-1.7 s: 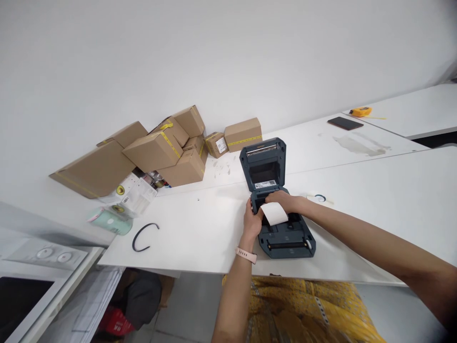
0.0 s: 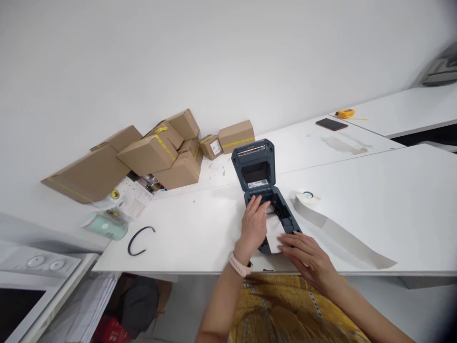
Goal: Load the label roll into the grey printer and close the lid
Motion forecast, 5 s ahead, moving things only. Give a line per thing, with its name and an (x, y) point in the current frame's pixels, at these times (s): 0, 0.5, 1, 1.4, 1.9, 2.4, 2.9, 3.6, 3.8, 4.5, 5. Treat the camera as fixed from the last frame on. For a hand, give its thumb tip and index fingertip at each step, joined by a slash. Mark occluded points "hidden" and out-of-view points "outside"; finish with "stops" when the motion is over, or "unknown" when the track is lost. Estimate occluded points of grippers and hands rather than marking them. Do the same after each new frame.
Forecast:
grey label printer: (266, 207) (266, 207) (266, 207) (266, 207) (266, 207) (266, 207) (267, 205) (272, 217) stops
small white label roll: (269, 212) (270, 218) (270, 218) (270, 215) (270, 214) (267, 211) (267, 211) (280, 258) (283, 257) stops
left hand: (265, 213)/(273, 202) (269, 215)/(281, 204) (263, 213)/(281, 205) (264, 210)/(281, 200) (263, 207)/(274, 190) (257, 193)/(262, 189) (244, 138)/(248, 145) (271, 235)/(245, 216) (272, 235)/(247, 216) (273, 235)/(249, 218) (280, 257)/(296, 282)
right hand: (288, 252)/(278, 248) (287, 253)/(278, 247) (287, 248)/(276, 246) (292, 259)/(278, 257) (291, 261)/(278, 259) (293, 263)/(281, 261) (289, 269)/(280, 261) (298, 269)/(283, 261) (300, 267)/(291, 262) (290, 222)/(293, 208) (292, 223)/(279, 219)

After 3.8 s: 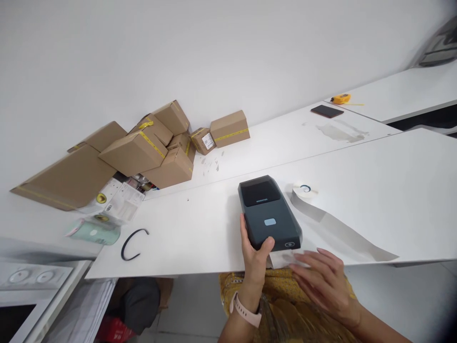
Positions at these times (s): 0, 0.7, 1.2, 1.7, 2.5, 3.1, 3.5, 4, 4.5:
grey label printer: (269, 214) (270, 216) (269, 215) (268, 215) (266, 215) (268, 211) (264, 202) stops
small white label roll: (281, 259) (281, 259) (282, 257) (281, 260) (277, 256) (277, 256) (277, 256) (277, 256) (267, 208)
left hand: (270, 237)/(243, 215) (270, 236)/(245, 217) (278, 259)/(295, 282) (288, 254)/(295, 271) (239, 230)/(236, 217) (238, 232)/(234, 215) (246, 200)/(235, 193) (250, 197)/(236, 188) (245, 199)/(233, 186)
right hand: (300, 268)/(290, 265) (288, 220)/(291, 204) (290, 222)/(276, 218) (288, 224)/(277, 215) (278, 233)/(269, 223) (276, 235)/(276, 204) (246, 152)/(249, 144) (259, 154)/(256, 156) (247, 208)/(253, 206)

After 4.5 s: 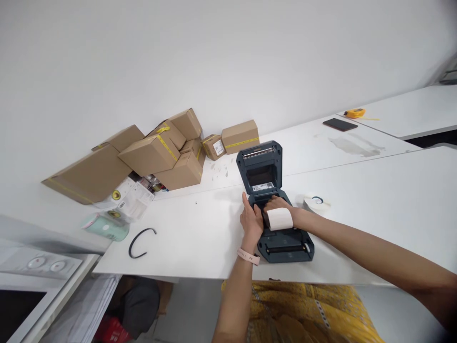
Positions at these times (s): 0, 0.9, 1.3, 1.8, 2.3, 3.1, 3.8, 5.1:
grey label printer: (274, 210) (273, 211) (272, 210) (273, 209) (273, 211) (274, 212) (274, 211) (279, 220)
small white label roll: (277, 216) (339, 207) stops
large white label roll: (316, 204) (316, 204) (316, 205) (333, 207) (268, 209) (266, 214) (268, 213) (294, 266)
left hand: (255, 205)/(243, 192) (255, 205)/(245, 194) (255, 205)/(243, 194) (255, 206)/(242, 195) (253, 206)/(241, 196) (254, 206)/(240, 196) (258, 204)/(251, 197) (286, 257)/(257, 234)
right hand: (256, 215)/(262, 214) (337, 213)/(335, 204) (328, 210)/(315, 191) (334, 210)/(315, 182) (277, 217)/(249, 190) (272, 224)/(247, 196) (266, 224)/(249, 197) (302, 227)/(291, 211)

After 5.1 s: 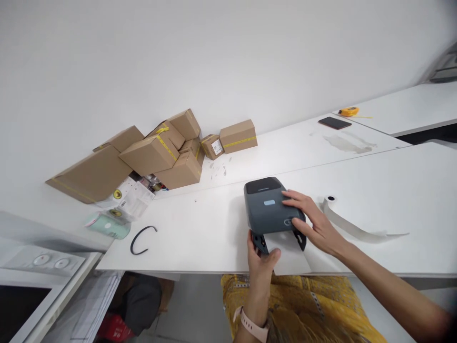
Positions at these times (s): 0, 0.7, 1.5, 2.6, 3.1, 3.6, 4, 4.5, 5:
large white label roll: (284, 250) (284, 250) (284, 250) (285, 261) (286, 263) (267, 207) stops
left hand: (279, 248)/(253, 229) (265, 244)/(252, 229) (265, 231)/(247, 220) (289, 259)/(293, 280) (297, 270)/(301, 301) (238, 237)/(246, 248) (252, 232)/(246, 220) (257, 239)/(247, 224) (236, 207)/(233, 192)
right hand: (293, 218)/(283, 204) (297, 232)/(289, 228) (295, 227)/(298, 212) (301, 241)/(285, 227) (300, 240)/(285, 227) (280, 233)/(272, 225) (289, 241)/(286, 219) (298, 236)/(298, 214) (281, 199)/(276, 175)

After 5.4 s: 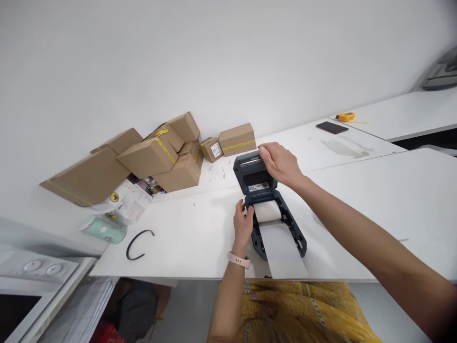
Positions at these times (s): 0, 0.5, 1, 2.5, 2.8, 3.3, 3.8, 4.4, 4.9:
large white label roll: (267, 212) (267, 212) (267, 212) (265, 212) (264, 213) (265, 214) (308, 209) (295, 205) (296, 204)
right hand: (261, 149)/(257, 153) (263, 166)/(258, 162) (263, 204)/(254, 200) (261, 211)/(253, 200) (268, 222)/(253, 206) (270, 225)/(258, 213) (319, 222)/(294, 203) (304, 214)/(289, 200) (341, 201)/(325, 198)

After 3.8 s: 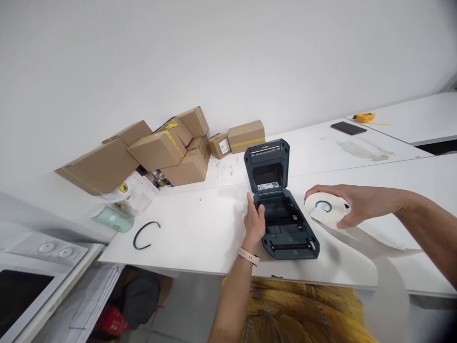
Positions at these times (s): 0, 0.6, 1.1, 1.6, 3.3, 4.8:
small white label roll: hidden hidden (343, 209) (338, 210) (277, 207) (280, 215)
large white label roll: (326, 210) (309, 205) stops
left hand: (261, 204)/(248, 193) (261, 204)/(248, 193) (261, 204)/(249, 193) (261, 204)/(250, 194) (266, 206)/(251, 195) (288, 264)/(297, 265)
right hand: (337, 223)/(308, 202) (317, 215)/(301, 200) (359, 204)/(340, 200) (342, 217)/(329, 213) (267, 210)/(264, 204) (281, 126)/(269, 133)

